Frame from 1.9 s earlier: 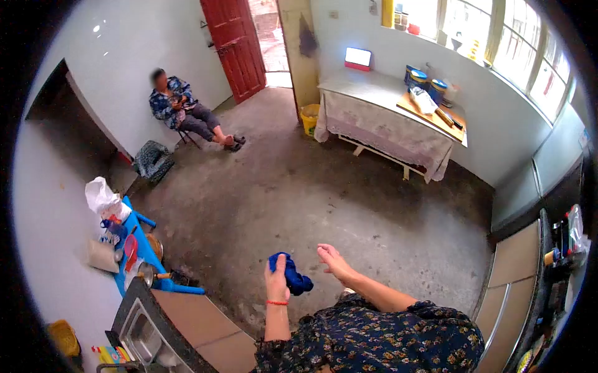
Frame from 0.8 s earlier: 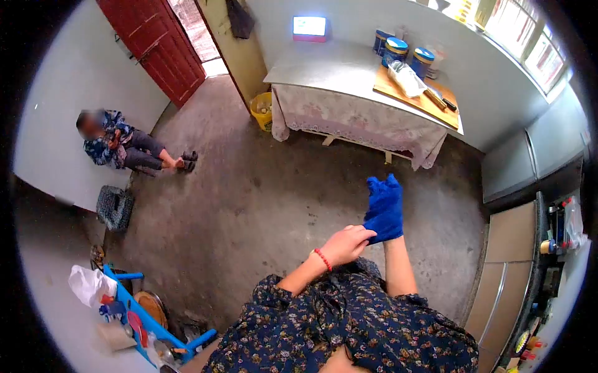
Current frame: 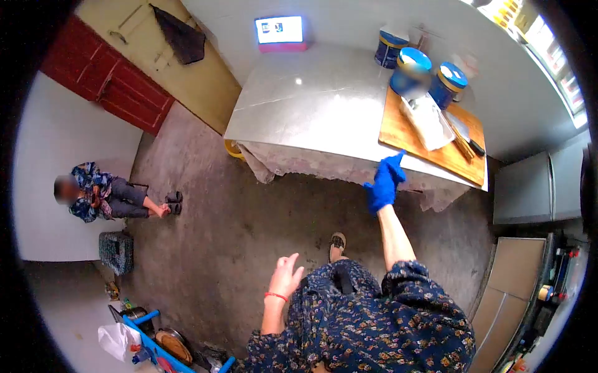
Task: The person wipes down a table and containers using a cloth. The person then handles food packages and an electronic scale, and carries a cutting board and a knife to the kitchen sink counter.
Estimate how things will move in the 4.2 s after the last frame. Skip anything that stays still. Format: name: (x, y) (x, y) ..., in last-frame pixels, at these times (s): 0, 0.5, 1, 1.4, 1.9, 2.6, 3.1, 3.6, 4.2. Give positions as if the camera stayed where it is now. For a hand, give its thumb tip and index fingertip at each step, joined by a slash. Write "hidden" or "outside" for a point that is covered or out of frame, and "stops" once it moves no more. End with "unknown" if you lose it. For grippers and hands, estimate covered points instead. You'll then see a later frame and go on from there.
blue cleaning cloth: (386, 183) (347, 132) (347, 91) (346, 76) (345, 61) (320, 122) (337, 96) (335, 63) (291, 118)
left hand: (302, 269)/(295, 254) (292, 215)/(284, 203) (288, 155)/(283, 150) (292, 136)/(286, 135) (288, 151)/(282, 144) (259, 172)/(253, 162) (280, 145)/(273, 140) (285, 143)/(276, 139) (250, 189)/(241, 179)
right hand: (403, 179)/(397, 160) (335, 129)/(343, 114) (339, 82)/(346, 71) unknown

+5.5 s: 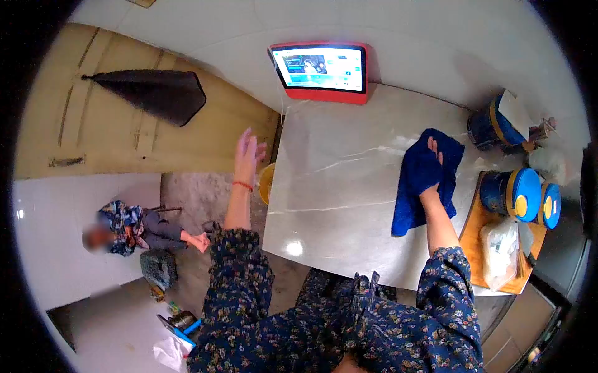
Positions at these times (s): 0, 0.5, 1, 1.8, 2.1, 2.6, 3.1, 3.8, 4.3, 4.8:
blue cleaning cloth: (426, 175) (416, 141) (414, 129) (407, 125) (407, 121) (385, 120) (368, 114) (312, 178) (347, 120) (434, 133)
red smart display: (320, 72) (321, 75) (321, 77) (322, 73) (321, 71) (324, 65) (325, 73) (320, 78) (333, 66) (332, 64)
left hand: (253, 139)/(250, 132) (281, 92)/(282, 77) (290, 86)/(289, 76) (275, 65)/(287, 66) (275, 61)/(286, 63) (271, 57)/(278, 53) (277, 56)/(286, 47) stops
right hand: (414, 159)/(424, 142) (405, 120)/(414, 106) (402, 110)/(410, 94) (394, 105)/(401, 93) (393, 103)/(401, 89) (364, 105)/(367, 93) (334, 103)/(334, 94) (297, 187)/(291, 176) (334, 103)/(337, 89) (432, 117)/(439, 107)

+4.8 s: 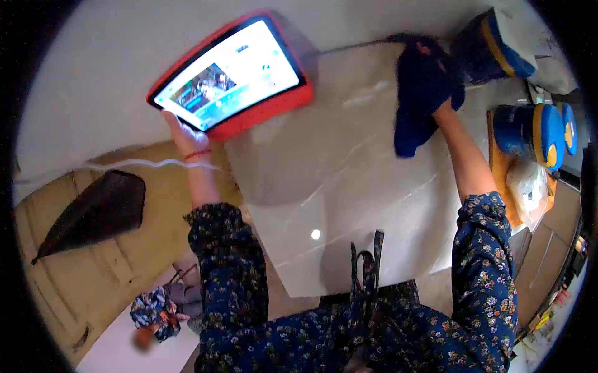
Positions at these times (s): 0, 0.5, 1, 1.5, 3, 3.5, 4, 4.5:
blue cleaning cloth: (425, 91) (416, 161) (410, 166) (308, 215) (308, 303) (389, 219) (412, 76) (482, 185)
red smart display: (232, 77) (229, 96) (231, 88) (227, 83) stops
left hand: (162, 113)/(173, 94) (164, 112)/(175, 96) (166, 116)/(181, 98) (194, 262)/(197, 248) (249, 349)/(248, 338) (264, 335)/(261, 322) (346, 327)/(330, 315) (344, 367)/(331, 351)
right hand: (413, 72)/(415, 54) (395, 165)/(399, 143) (380, 171)/(384, 147) (274, 230)/(267, 212) (292, 319)/(281, 308) (366, 203)/(359, 175) (407, 62)/(404, 39) (476, 171)/(488, 143)

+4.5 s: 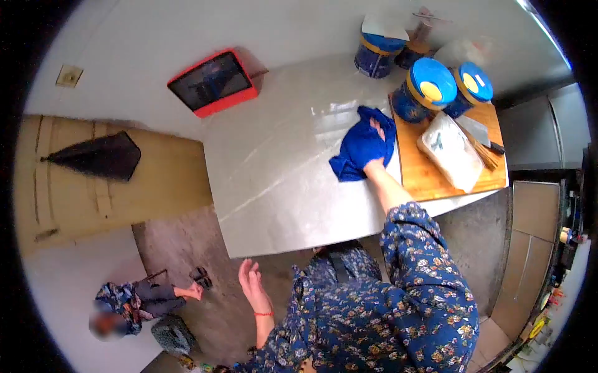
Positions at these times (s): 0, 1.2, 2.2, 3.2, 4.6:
blue cleaning cloth: (364, 145) (370, 120) (360, 195) (322, 102) (242, 254)
left hand: (251, 272)/(245, 261) (284, 237)/(277, 229) (273, 267)/(266, 255) (287, 268)/(277, 258) (256, 327)/(249, 323)
right hand: (356, 134)/(365, 115) (362, 100)/(366, 86) (344, 180)/(350, 159) (289, 113)/(287, 100) (236, 258)/(226, 256)

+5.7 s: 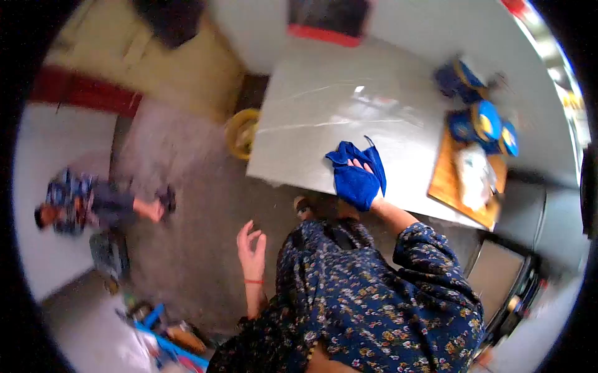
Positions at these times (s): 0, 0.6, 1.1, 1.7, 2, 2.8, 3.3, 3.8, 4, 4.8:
blue cleaning cloth: (357, 173) (422, 157) (503, 125) (488, 113) (435, 117) (407, 102) (423, 87) (427, 119) (426, 148) (434, 124)
blue can with blue and yellow lid: (475, 123) (475, 123) (478, 102) (455, 103) (393, 115) (393, 114) (398, 118) (406, 111) (406, 111) (412, 123)
left hand: (262, 236)/(251, 222) (415, 146)/(416, 123) (487, 99)/(481, 88) (465, 98)/(456, 89) (401, 105)/(392, 98) (387, 93)/(385, 90) (395, 98)/(389, 87) (407, 92)/(405, 80) (412, 88)/(410, 73) (431, 143)/(451, 113)
right hand: (344, 183)/(343, 166) (410, 159)/(411, 154) (494, 123)/(495, 123) (484, 98)/(483, 96) (427, 105)/(429, 92) (397, 95)/(402, 75) (414, 80)/(415, 75) (416, 118)/(424, 102) (418, 149)/(426, 135) (435, 118)/(428, 107)

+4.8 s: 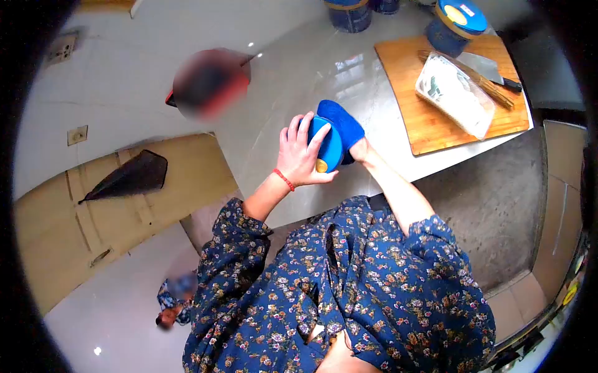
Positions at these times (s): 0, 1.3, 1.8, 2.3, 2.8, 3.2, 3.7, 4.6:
blue cleaning cloth: (344, 126) (352, 148) (358, 126) (316, 183) (315, 159) (333, 160) (291, 129) (328, 123)
blue can with blue and yellow lid: (324, 145) (332, 134) (339, 112) (307, 153) (293, 145) (295, 153) (300, 139) (305, 138)
left hand: (334, 172)/(328, 126) (338, 155)/(326, 112) (340, 107)/(319, 87) (313, 144)/(291, 121) (278, 134)/(264, 139) (267, 144)/(267, 158) (276, 121)/(288, 106) (275, 125)/(279, 115)
right hand: (337, 123)/(326, 113) (335, 153)/(341, 137) (362, 122)/(354, 114) (335, 160)/(314, 147) (326, 144)/(309, 138) (337, 142)/(323, 135) (288, 141)/(293, 119) (331, 130)/(332, 119)

